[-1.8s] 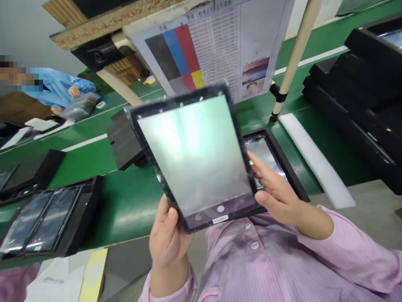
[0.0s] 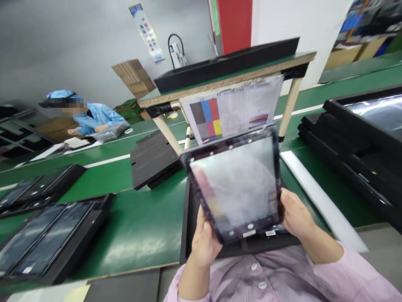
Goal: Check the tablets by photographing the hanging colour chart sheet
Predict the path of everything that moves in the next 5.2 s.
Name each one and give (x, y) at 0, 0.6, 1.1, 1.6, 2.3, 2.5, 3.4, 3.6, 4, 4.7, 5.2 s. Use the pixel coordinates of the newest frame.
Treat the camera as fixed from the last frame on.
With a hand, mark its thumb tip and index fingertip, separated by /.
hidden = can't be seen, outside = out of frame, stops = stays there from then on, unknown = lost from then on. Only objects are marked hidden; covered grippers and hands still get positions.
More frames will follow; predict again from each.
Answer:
black tablet in clear film: (237, 186) (244, 210) (216, 215) (206, 216) stops
black tablet in clear film: (263, 199) (263, 199) (263, 199) (263, 199) (260, 201) (261, 200) (244, 175) (243, 176) (244, 176) (234, 189) (247, 199)
left hand: (203, 219)/(200, 197) (210, 227)/(211, 210) (193, 214)/(194, 207) (191, 212)/(194, 208) (207, 216)/(199, 199) (217, 216)/(213, 198) (243, 215)/(197, 198) (242, 215)/(197, 198) (240, 213)/(197, 198) (196, 213)/(197, 194) (208, 211)/(209, 198)
right hand: (281, 188)/(254, 185) (281, 199)/(279, 157) (280, 203)/(282, 203) (280, 195)/(278, 198) (271, 192)/(270, 183) (266, 198)/(272, 179) (280, 175)/(254, 172) (279, 175)/(255, 178) (278, 176)/(253, 178) (286, 185)/(257, 169) (299, 191)/(288, 142)

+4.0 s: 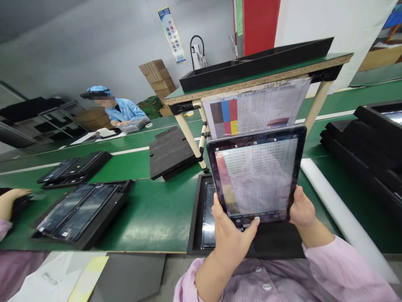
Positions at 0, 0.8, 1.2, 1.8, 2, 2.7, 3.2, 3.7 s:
black tablet in clear film: (258, 180) (247, 191) (262, 203) (279, 211) (281, 213) (279, 210) (273, 208) (273, 208)
left hand: (250, 216)/(210, 195) (208, 209)/(209, 191) (219, 209)/(220, 196) (245, 211)/(245, 201) (244, 214)/(242, 205) (256, 205)/(252, 200) (238, 216)/(241, 209) (216, 214)/(217, 206)
right hand: (295, 183)/(266, 183) (305, 194)/(273, 174) (320, 201)/(311, 150) (312, 173)/(292, 169) (309, 171)/(298, 183) (329, 173)/(316, 176) (278, 208)/(270, 205) (294, 204)/(286, 199)

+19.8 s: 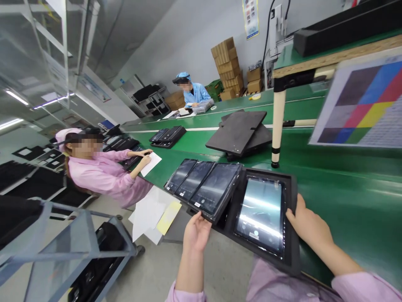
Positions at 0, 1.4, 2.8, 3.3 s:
row of three black tablets: (201, 185) (208, 179) stops
black foam tray with two tablets: (254, 214) (349, 229) stops
left hand: (202, 211)/(200, 207) (300, 273)/(309, 261) (258, 230)/(260, 214) (377, 285)/(401, 290)
right hand: (290, 206)/(299, 196) outside outside outside

